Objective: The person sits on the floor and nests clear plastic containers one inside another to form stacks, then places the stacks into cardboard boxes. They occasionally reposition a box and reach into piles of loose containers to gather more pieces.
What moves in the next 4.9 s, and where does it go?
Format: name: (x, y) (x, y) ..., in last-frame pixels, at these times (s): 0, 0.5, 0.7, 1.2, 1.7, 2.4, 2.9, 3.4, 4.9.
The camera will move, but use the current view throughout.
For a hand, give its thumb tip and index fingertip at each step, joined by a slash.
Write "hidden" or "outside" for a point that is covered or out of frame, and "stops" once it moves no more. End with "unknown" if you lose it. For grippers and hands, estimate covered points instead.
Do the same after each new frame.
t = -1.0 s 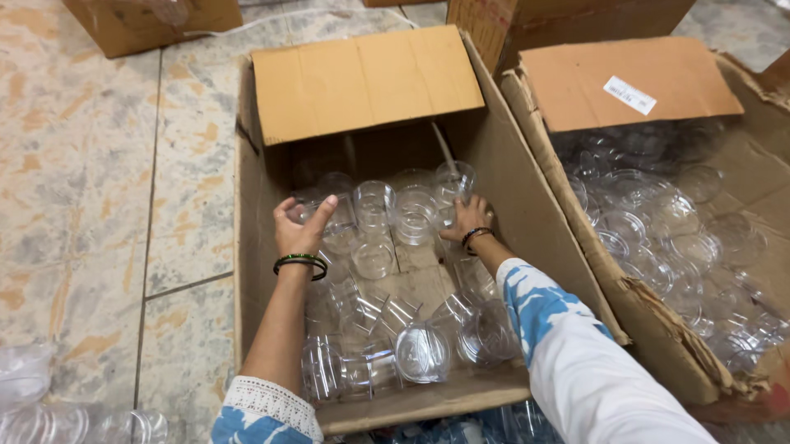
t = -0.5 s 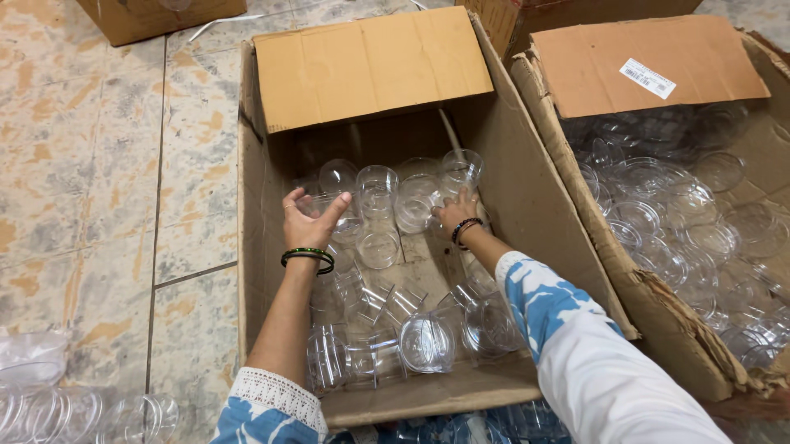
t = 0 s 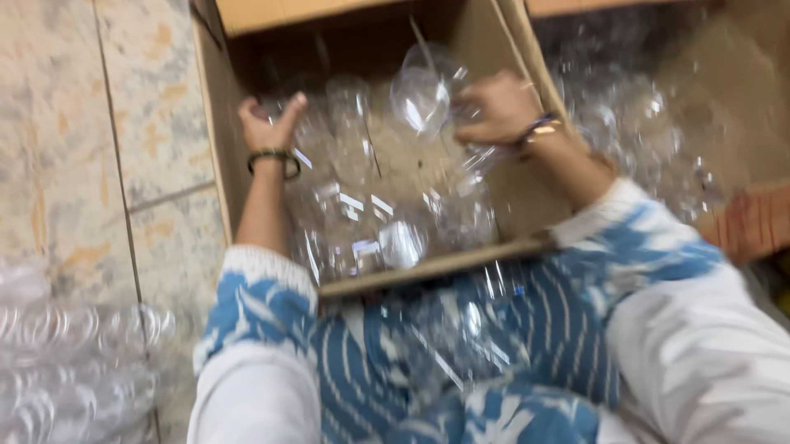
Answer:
clear plastic container: (274, 116) (303, 118) (306, 130) (328, 126) (317, 147) (309, 146) (334, 142) (341, 136) (348, 120)
bunch of clear plastic containers: (434, 101) (428, 349) (390, 318) hidden hidden hidden hidden hidden hidden
bunch of clear plastic containers: hidden hidden hidden (635, 182) (635, 182) (576, 216) (585, 207) (585, 191) (620, 183)
left hand: (307, 93)/(249, 93) (340, 101)/(281, 100) (345, 114)/(294, 118) (366, 123)/(311, 111) (342, 154)/(296, 138) (336, 154)/(291, 135) (363, 147)/(317, 124) (377, 140)/(328, 117) (385, 122)/(329, 100)
right hand: (458, 143)/(453, 109) (488, 393)/(459, 346) (441, 370)/(420, 306) (618, 129)/(630, 112) (576, 167)/(598, 163) (537, 229)/(547, 215) (551, 221)/(564, 208) (558, 218)/(567, 205) (606, 170)/(606, 127)

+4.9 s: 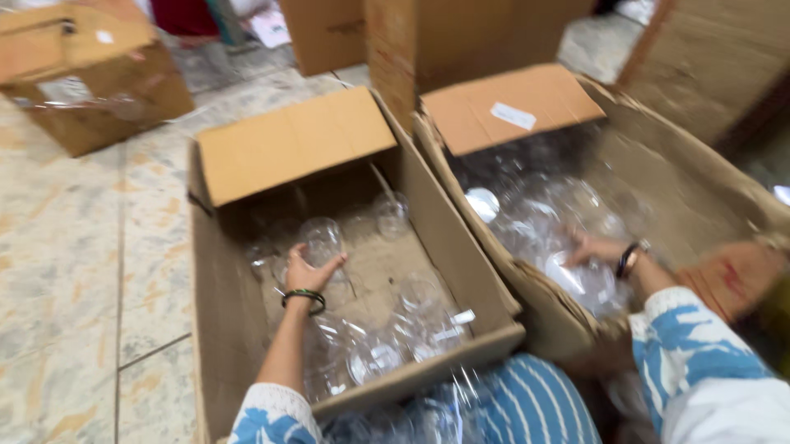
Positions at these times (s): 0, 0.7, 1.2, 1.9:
clear plastic container: (316, 255) (313, 266) (297, 278) (296, 284)
bunch of clear plastic containers: (578, 274) (502, 439) outside (449, 437)
left hand: (347, 253)/(300, 241) (344, 261)/(299, 253) (329, 277)/(285, 267) (322, 294)/(282, 279)
right hand: (559, 264)/(550, 226) outside/(543, 406) outside/(459, 442) (534, 291)/(555, 264)

